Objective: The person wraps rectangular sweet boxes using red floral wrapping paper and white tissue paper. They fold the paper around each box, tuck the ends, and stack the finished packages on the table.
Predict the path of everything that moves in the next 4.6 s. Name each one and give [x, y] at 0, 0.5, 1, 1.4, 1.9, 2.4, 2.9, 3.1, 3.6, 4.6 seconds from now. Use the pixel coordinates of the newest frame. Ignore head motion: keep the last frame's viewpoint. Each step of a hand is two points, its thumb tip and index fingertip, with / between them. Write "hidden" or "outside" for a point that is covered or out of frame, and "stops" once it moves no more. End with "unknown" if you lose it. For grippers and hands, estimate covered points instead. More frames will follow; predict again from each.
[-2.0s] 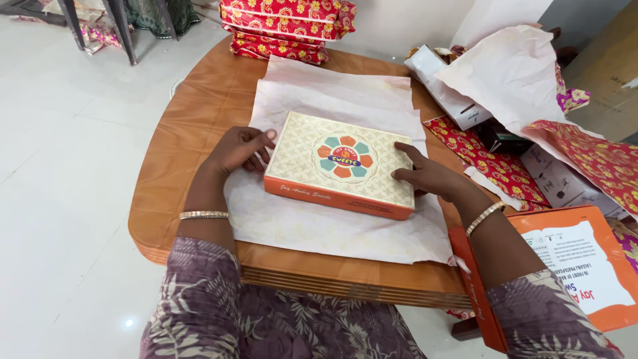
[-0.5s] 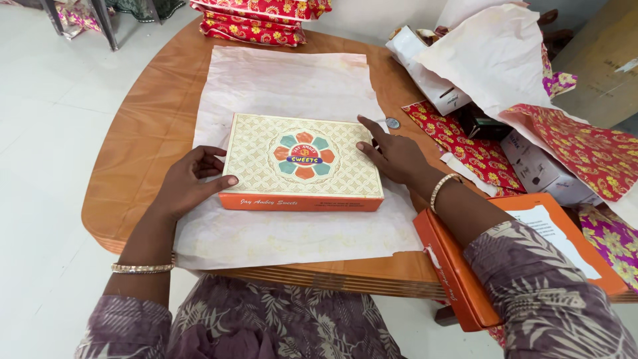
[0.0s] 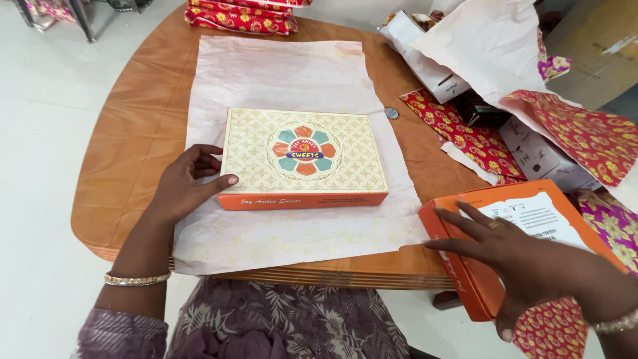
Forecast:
cream sweet box with flower logo: [303, 158] [305, 157] [306, 156] [311, 162] [314, 168] stops
red floral wrapping paper with white backing: [286, 100] [286, 100] [286, 100] [286, 100] [295, 110] [293, 120] [294, 116] [292, 113] [303, 115] [306, 116]
orange sweet box with white label: [523, 239] [534, 218] stops
left hand: [235, 179]/[220, 155] [234, 178]/[221, 155] [230, 192]/[222, 154] [231, 191]/[224, 150] [249, 298]/[258, 237] [234, 217]/[234, 213] [235, 203]/[243, 187] [286, 237]/[285, 209] [287, 245]/[284, 210] [289, 250]/[286, 214]
right hand: [508, 333]/[426, 245] [471, 259]/[462, 205] [353, 280]/[346, 243] [348, 277]/[343, 245] [361, 283]/[346, 263] [367, 209]/[370, 202] [357, 202]/[363, 195] [361, 199]/[365, 187] [375, 104]/[396, 91] [382, 90]/[390, 90]

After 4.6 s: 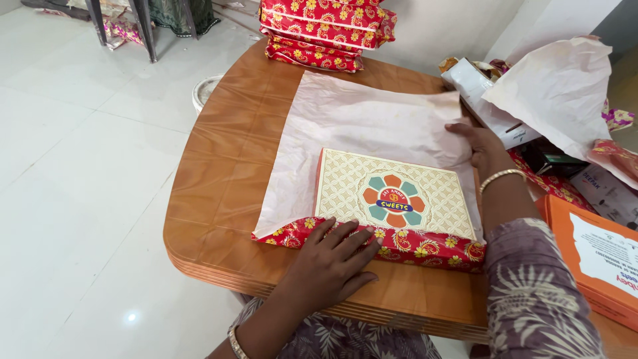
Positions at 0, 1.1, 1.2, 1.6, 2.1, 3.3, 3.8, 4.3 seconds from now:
red floral wrapping paper with white backing: [371, 148] [381, 192] [362, 194] [370, 212] [378, 220] [370, 215] [379, 216] [383, 254]
left hand: [375, 280]/[375, 244] [370, 271]/[371, 244] [368, 269]/[369, 247] [346, 258]/[357, 240] [240, 234]/[226, 222] [378, 265]/[373, 214] [356, 258]/[371, 218] [339, 299]/[356, 262]
right hand: [448, 127]/[453, 127] [474, 237]/[456, 204] [444, 278]/[440, 198] [435, 286]/[414, 263] [443, 301]/[421, 275] [397, 223]/[398, 181] [432, 223]/[429, 178] [471, 333]/[461, 262]

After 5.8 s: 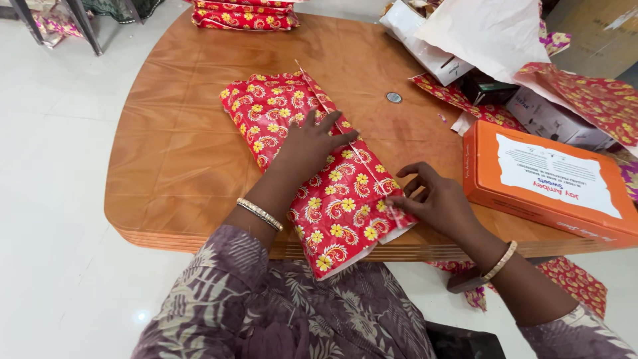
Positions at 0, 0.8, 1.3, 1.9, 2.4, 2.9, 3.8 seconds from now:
red floral wrapping paper with white backing: [314, 170] [307, 155] [305, 154] [300, 153] [300, 154] [299, 153] [295, 138]
left hand: [330, 145]/[353, 133] [331, 235]/[351, 170] [328, 236]/[351, 171] [296, 224]/[305, 208] [269, 240]/[281, 231] [288, 232]/[289, 224] [288, 211]/[263, 172]
right hand: [391, 203]/[403, 181] [390, 217]/[371, 209] [368, 215]/[363, 207] [361, 211]/[351, 191] [363, 212]/[352, 192] [357, 210]/[358, 189] [346, 189]/[355, 165]

